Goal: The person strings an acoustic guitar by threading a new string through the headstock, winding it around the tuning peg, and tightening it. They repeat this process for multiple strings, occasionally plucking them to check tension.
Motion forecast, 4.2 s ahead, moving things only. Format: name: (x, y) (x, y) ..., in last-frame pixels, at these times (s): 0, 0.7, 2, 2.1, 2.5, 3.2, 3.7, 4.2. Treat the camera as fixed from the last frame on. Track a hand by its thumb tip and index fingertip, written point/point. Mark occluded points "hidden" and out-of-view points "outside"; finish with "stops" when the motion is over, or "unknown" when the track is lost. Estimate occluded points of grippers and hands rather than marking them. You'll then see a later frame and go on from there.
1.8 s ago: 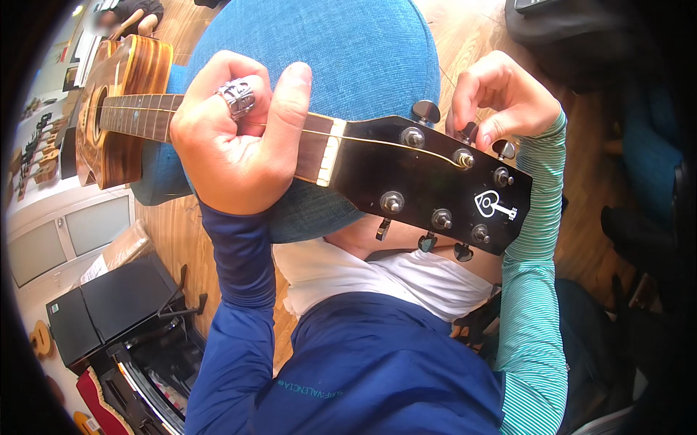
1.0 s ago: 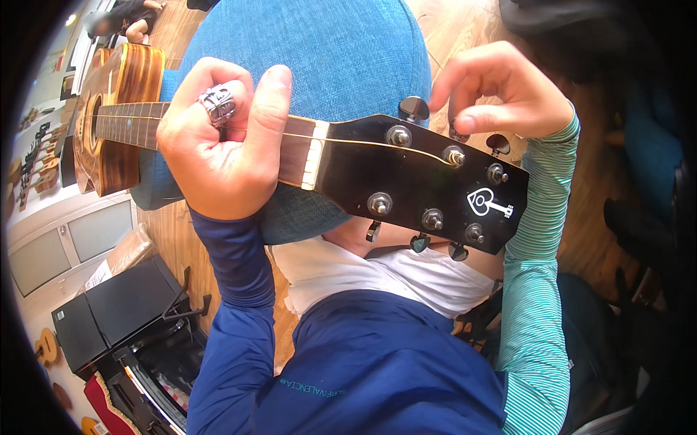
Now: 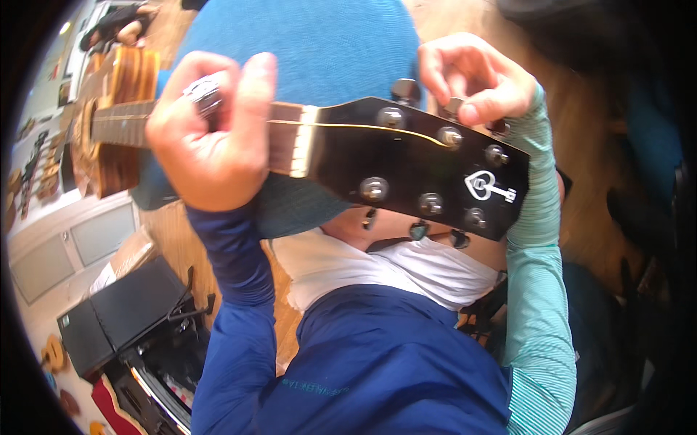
wooden acoustic guitar: (340, 150) (339, 154) (335, 168) (338, 168) (350, 161) (349, 150) (341, 154) (347, 159)
bronze guitar string: (332, 125) (314, 129) (330, 147) (333, 149) (359, 132) (370, 114) (345, 127) (351, 129)
metal tuning peg: (454, 108) (461, 114) (452, 126) (441, 129) (449, 118) (453, 111) (460, 118) (451, 122)
left hand: (267, 60)/(243, 108) (253, 66)/(262, 93) (252, 75)/(227, 110) (271, 90)/(235, 137) (355, 106)/(283, 129) (343, 98)/(301, 84) (317, 109)/(274, 74) (322, 111)/(277, 86)
right hand: (473, 126)/(438, 107) (472, 130)/(438, 98) (455, 131)/(441, 121) (439, 130)/(442, 135) (433, 116)/(440, 123) (471, 120)/(446, 105) (451, 121)/(431, 106) (445, 126)/(427, 109)

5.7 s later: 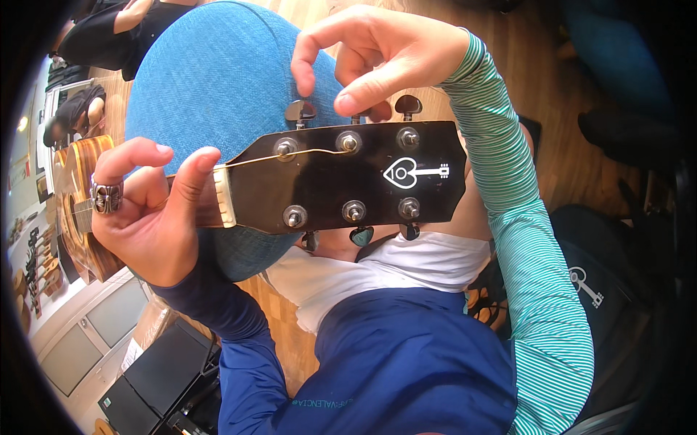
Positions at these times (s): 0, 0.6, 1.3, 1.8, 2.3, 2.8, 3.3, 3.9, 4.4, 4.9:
left hand: (206, 150)/(158, 150) (205, 147)/(154, 145) (204, 145)/(155, 143) (207, 146)/(152, 141) (206, 146)/(150, 142) (205, 146)/(150, 141) stops
right hand: (341, 122)/(325, 108) (345, 106)/(329, 105) (355, 102)/(345, 109) (366, 113)/(335, 112) (351, 119)/(332, 118) (360, 116)/(336, 109) (375, 92)/(323, 97) (362, 102)/(322, 78) (378, 115)/(331, 104) (376, 116)/(348, 112)

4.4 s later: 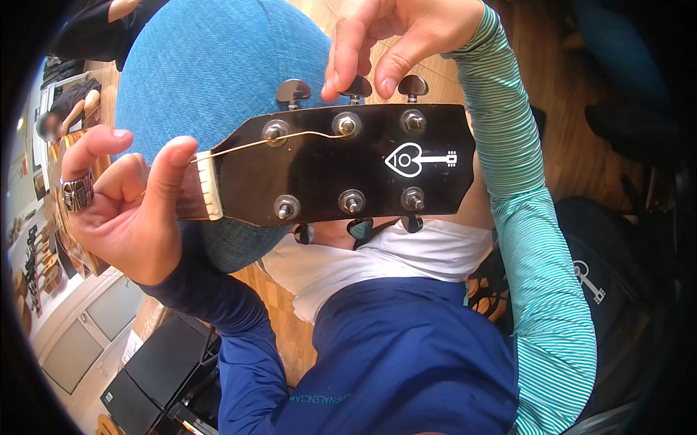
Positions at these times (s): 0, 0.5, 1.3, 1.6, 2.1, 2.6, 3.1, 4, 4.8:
bronze guitar string: (231, 150) (231, 153) (231, 150) (230, 150) (229, 151) (229, 154) (229, 153) (230, 154) (236, 167)
left hand: (184, 136)/(125, 128) (186, 138)/(126, 125) (189, 133)/(129, 122) (191, 134)/(126, 117) (189, 135)/(124, 115) (188, 138)/(127, 120) (191, 135)/(129, 123) (171, 139)/(112, 159) (310, 173)/(249, 67)
right hand: (383, 93)/(330, 81) (380, 93)/(349, 90) (384, 95)/(329, 85) (353, 87)/(315, 84) (357, 98)/(335, 92) (377, 90)/(334, 82) (367, 92)/(327, 80) (376, 97)/(328, 90) (351, 90)/(324, 85)

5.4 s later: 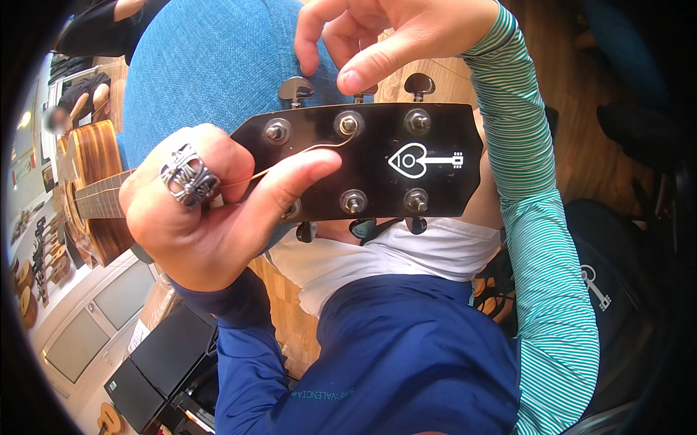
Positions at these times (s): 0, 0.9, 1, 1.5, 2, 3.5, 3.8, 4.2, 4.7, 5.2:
wooden acoustic guitar: (257, 159) (244, 156) (244, 156) (244, 154) (237, 151) (248, 144) (247, 147) (246, 148) (244, 147) (237, 152)
bronze guitar string: (257, 175) (318, 147) (317, 148) (325, 147) (304, 152) (312, 146) (316, 147) (312, 148) (310, 149) (298, 157)
left hand: (303, 148)/(246, 189) (294, 138)/(231, 211) (294, 139)/(229, 212) (289, 144)/(225, 216) (272, 133)/(216, 222) (279, 122)/(223, 212) (282, 126)/(225, 212) (282, 127)/(228, 210) (281, 129)/(231, 213) (275, 130)/(223, 219)
right hand: (355, 95)/(319, 75) (342, 81)/(358, 89) (340, 88)/(368, 95) (379, 85)/(345, 76) (377, 100)/(335, 94) (371, 108)/(332, 97) (361, 104)/(334, 104) (374, 97)/(334, 96) (376, 94)/(343, 95) (336, 93)/(341, 101)

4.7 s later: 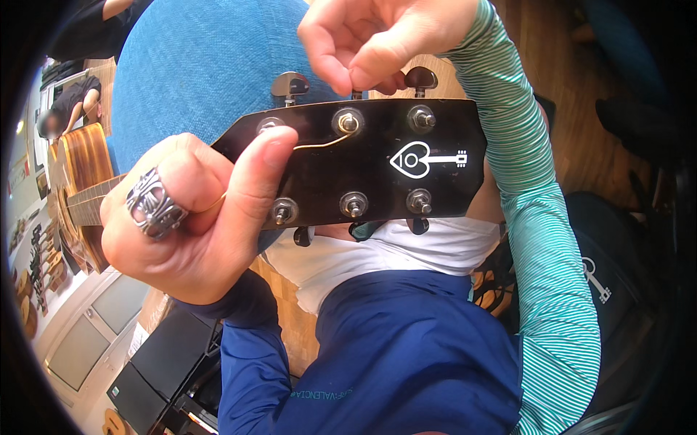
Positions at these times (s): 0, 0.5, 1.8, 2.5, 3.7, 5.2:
wooden acoustic guitar: (233, 147) (226, 153) (228, 155) (229, 153) (218, 154) (126, 209)
bronze guitar string: (305, 147) (292, 155) (303, 155) (303, 153) (282, 156) (316, 154)
left hand: (273, 126)/(222, 219) (266, 127)/(213, 225) (268, 137)/(208, 232) (272, 132)/(215, 226) (256, 125)/(213, 225) (283, 147)/(229, 221)
right hand: (374, 86)/(338, 88) (332, 85)/(336, 94) (353, 76)/(317, 68) (359, 80)/(338, 85) (372, 101)/(331, 96) unknown

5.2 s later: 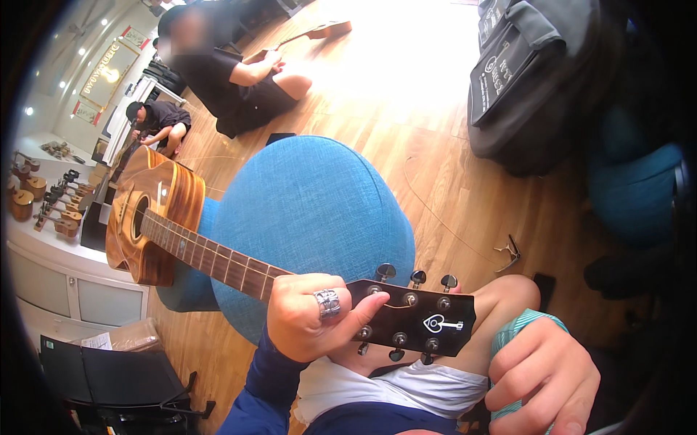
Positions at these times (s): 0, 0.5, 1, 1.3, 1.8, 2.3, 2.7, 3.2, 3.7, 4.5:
wooden acoustic guitar: (261, 282) (256, 285) (266, 283) (264, 283) (267, 274) (346, 287) (338, 285) (341, 285) (339, 285) (335, 286)
bronze guitar string: (392, 306) (387, 306) (389, 304) (389, 303) (388, 296) (379, 300) (374, 299) stops
left hand: (375, 296)/(332, 323) (374, 294)/(328, 325) (380, 289)/(334, 318) (377, 293)/(344, 312) (377, 284)/(329, 311) (371, 284)/(329, 315) (364, 284)/(323, 317) (363, 281)/(322, 318) stops
right hand: outside/(534, 429) (419, 263)/(400, 253) (428, 283)/(406, 276) (426, 283)/(408, 277) (413, 277)/(407, 263) (419, 284)/(409, 271) (414, 284)/(410, 271) (418, 284)/(418, 279) (425, 286)/(404, 271) (421, 279)/(411, 276)

